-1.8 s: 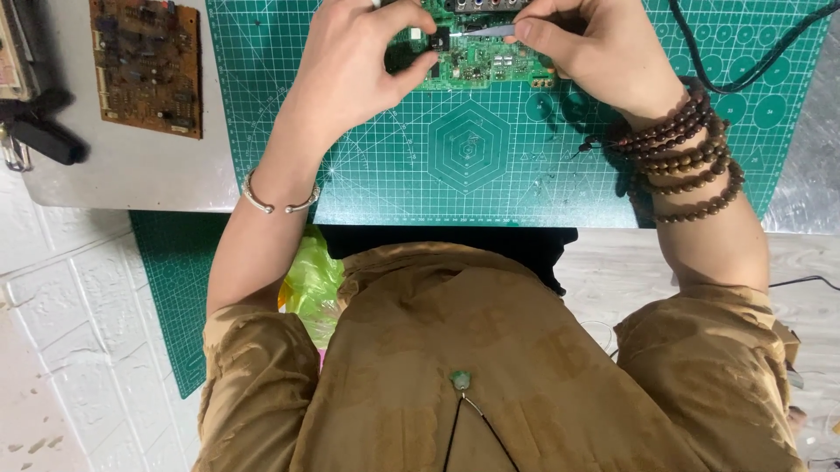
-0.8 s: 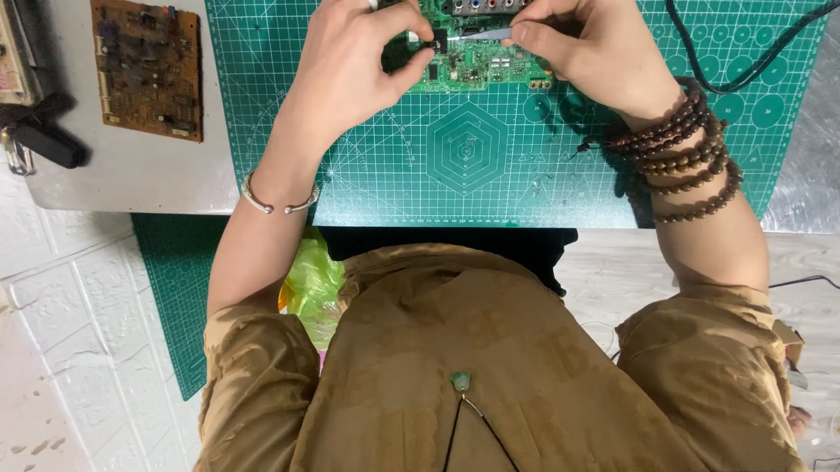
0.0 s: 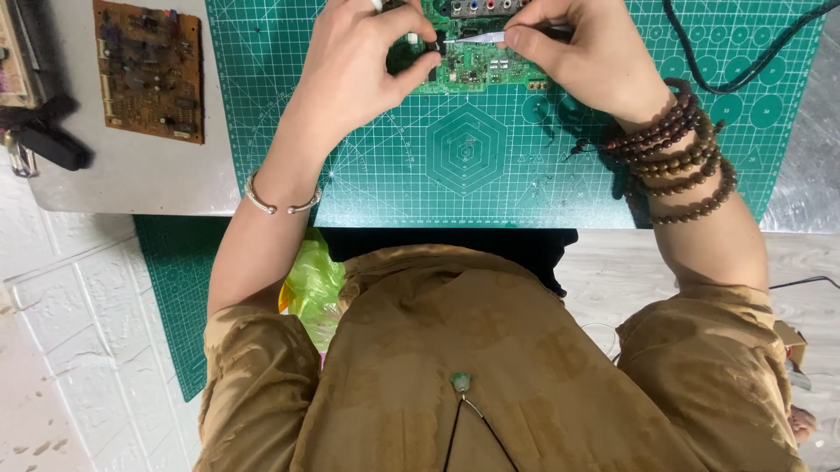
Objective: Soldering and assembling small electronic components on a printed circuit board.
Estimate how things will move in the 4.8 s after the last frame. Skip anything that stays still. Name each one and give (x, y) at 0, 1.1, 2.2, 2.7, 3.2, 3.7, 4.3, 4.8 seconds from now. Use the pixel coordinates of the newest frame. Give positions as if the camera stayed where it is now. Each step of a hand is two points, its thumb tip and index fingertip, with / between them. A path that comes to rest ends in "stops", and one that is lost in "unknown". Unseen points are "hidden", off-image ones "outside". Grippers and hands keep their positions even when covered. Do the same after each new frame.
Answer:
left hand: (440, 52)/(425, 38) (428, 55)/(420, 38) (430, 52)/(417, 51) (412, 28)/(410, 27) (431, 44)/(437, 45) stops
right hand: (507, 33)/(504, 38) (506, 35)/(504, 39) (505, 34)/(502, 46) (509, 35)/(505, 52) stops

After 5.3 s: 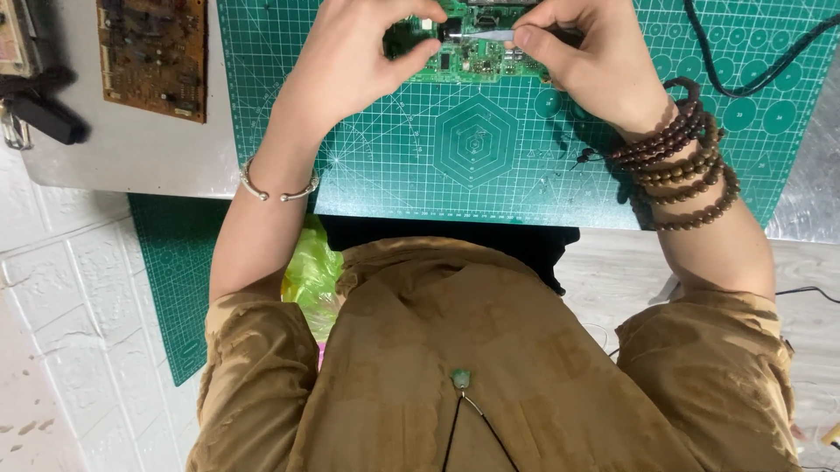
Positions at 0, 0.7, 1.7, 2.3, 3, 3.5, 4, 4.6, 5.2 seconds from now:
black metal tweezers: (504, 35) (512, 37) (513, 34) (511, 36) (507, 33) (504, 36) (507, 33) (517, 19) (516, 22)
left hand: (437, 41)/(437, 20) (442, 46)/(439, 24) (446, 39)/(435, 28) stops
right hand: (515, 29)/(513, 46) (529, 24)/(528, 39) (523, 26)/(523, 42) (520, 27)/(517, 44) (519, 28)/(518, 44) (515, 29)/(514, 45) (516, 25)/(515, 40) (529, 13)/(525, 28) (530, 15)/(524, 27)

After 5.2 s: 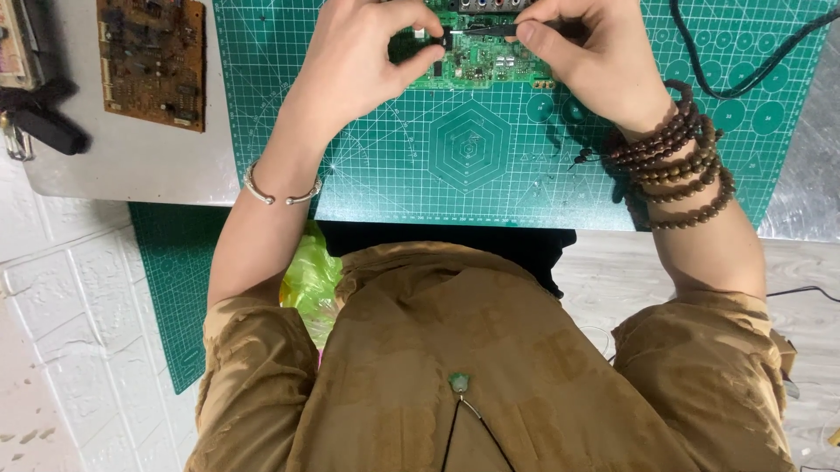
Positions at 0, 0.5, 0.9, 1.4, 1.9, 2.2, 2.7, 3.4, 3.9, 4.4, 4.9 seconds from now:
right hand: (519, 24)/(514, 35) (516, 26)/(513, 38) (509, 32)/(510, 47) stops

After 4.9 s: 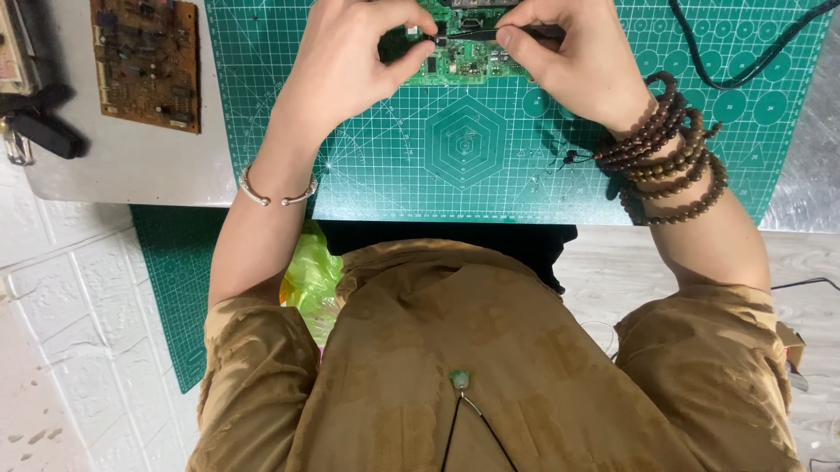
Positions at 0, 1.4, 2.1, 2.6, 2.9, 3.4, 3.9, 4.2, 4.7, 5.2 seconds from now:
black metal tweezers: (491, 35) (493, 33) (495, 33) (495, 32) (495, 32) (496, 32) (499, 29) (500, 28) (506, 27) (514, 21)
left hand: (434, 41)/(424, 33) (436, 44)/(424, 31) (436, 44)/(427, 30) (435, 45)/(425, 30) (438, 44)/(428, 32) (438, 51)/(429, 31) (436, 46)/(429, 28) (436, 44)/(429, 30) (435, 40)/(425, 27) outside/(376, 36)
right hand: (499, 29)/(497, 39) (499, 27)/(497, 39) (500, 26)/(501, 43) (501, 25)/(499, 40) (500, 25)/(498, 40) (500, 26)/(497, 39) (503, 23)/(500, 37) (505, 23)/(502, 37) (512, 22)/(509, 35) (522, 17)/(519, 31)

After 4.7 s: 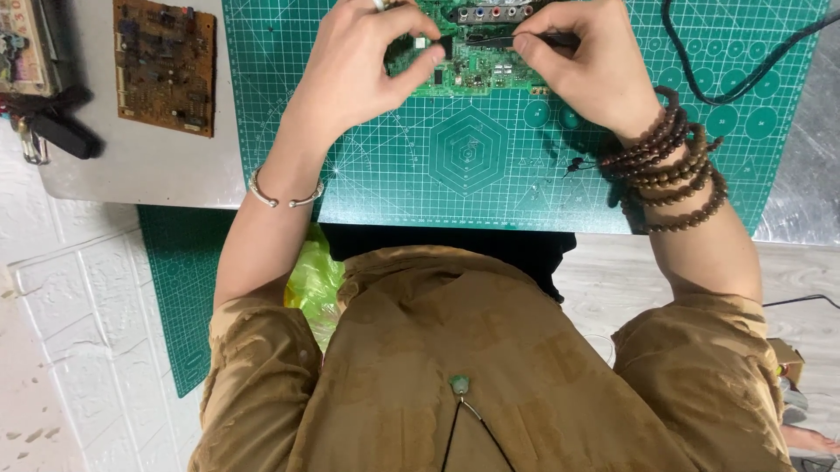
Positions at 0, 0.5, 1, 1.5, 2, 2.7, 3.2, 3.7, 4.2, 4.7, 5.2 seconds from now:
black metal tweezers: (509, 41) (517, 35) (519, 44) (514, 56) (511, 56) (509, 59) (510, 60) (510, 66) stops
left hand: (442, 52)/(432, 39) (421, 7)/(386, 46) (404, 4)/(399, 15) (434, 48)/(435, 44) (449, 69)/(450, 57) (452, 74)/(449, 63) (461, 77)/(450, 67) (446, 64)/(442, 65) (439, 75)/(448, 67) (443, 70)/(443, 69) (444, 62)/(445, 57)
right hand: (514, 36)/(512, 48) (524, 32)/(522, 44) (528, 40)/(526, 43) (523, 53)/(520, 52) (518, 52)/(513, 49) (514, 62)/(510, 51) (518, 64)/(512, 54) (514, 70)/(511, 59) (515, 70)/(512, 63) (510, 73)/(509, 68) (510, 69)/(510, 69)

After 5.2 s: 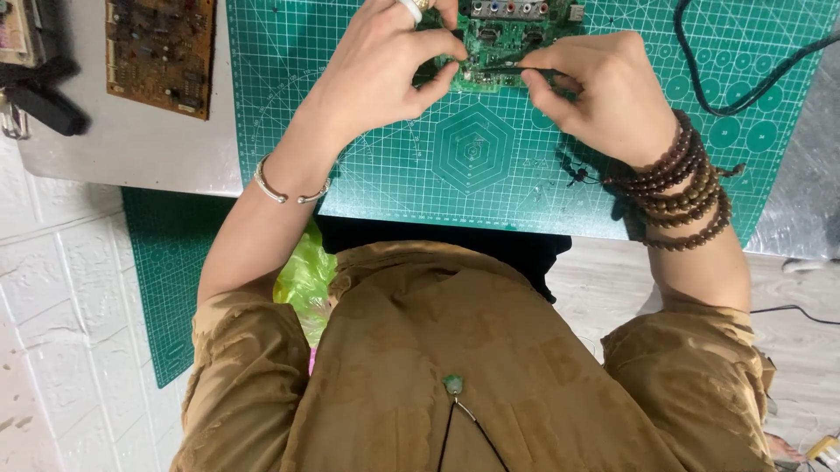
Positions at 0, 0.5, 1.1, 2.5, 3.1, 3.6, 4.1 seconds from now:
black metal tweezers: (521, 69) (521, 67) (525, 67) (514, 78) (510, 92) stops
left hand: (457, 58)/(459, 54) (441, 45)/(455, 37) (469, 70)/(460, 65) (439, 44)/(441, 30) (443, 52)/(437, 37) stops
right hand: (524, 70)/(523, 71) (522, 70)/(520, 66) (528, 66)/(526, 62) (514, 80)/(514, 78) (507, 96)/(511, 90) stops

